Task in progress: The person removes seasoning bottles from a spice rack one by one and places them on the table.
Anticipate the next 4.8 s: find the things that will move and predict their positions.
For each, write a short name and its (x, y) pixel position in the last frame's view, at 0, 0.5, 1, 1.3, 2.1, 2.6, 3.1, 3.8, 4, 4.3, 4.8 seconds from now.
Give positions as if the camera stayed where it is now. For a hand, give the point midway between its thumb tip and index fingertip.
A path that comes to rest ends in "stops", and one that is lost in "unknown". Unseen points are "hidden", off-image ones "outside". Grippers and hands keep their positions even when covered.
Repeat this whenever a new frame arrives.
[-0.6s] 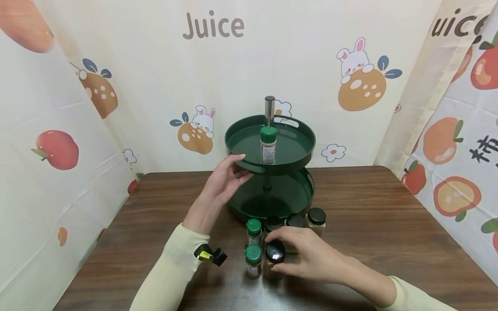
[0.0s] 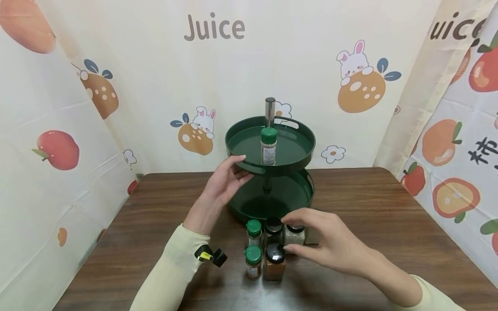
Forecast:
seasoning bottle with green cap: (268, 147) (268, 147) (268, 147) (268, 147) (268, 147) (269, 147) (270, 144) (281, 147) (286, 160) (290, 179) (288, 191)
right hand: (285, 239) (299, 222) (304, 196) (300, 172) (276, 141) (264, 140) (265, 138) (279, 139) (284, 153) (288, 174) (287, 186)

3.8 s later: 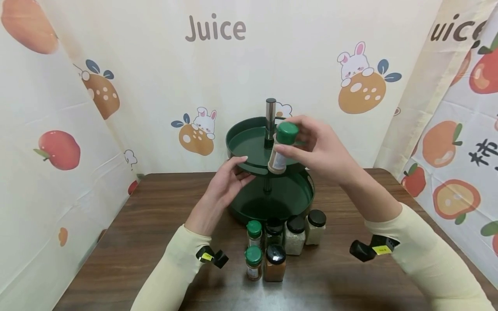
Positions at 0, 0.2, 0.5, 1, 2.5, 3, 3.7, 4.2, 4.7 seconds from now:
seasoning bottle with green cap: (282, 148) (287, 161) (291, 180) (289, 191) (303, 253) (301, 261) stops
right hand: (280, 139) (285, 154) (289, 174) (287, 187) (299, 253) (298, 263) (296, 265) (295, 263) (299, 253)

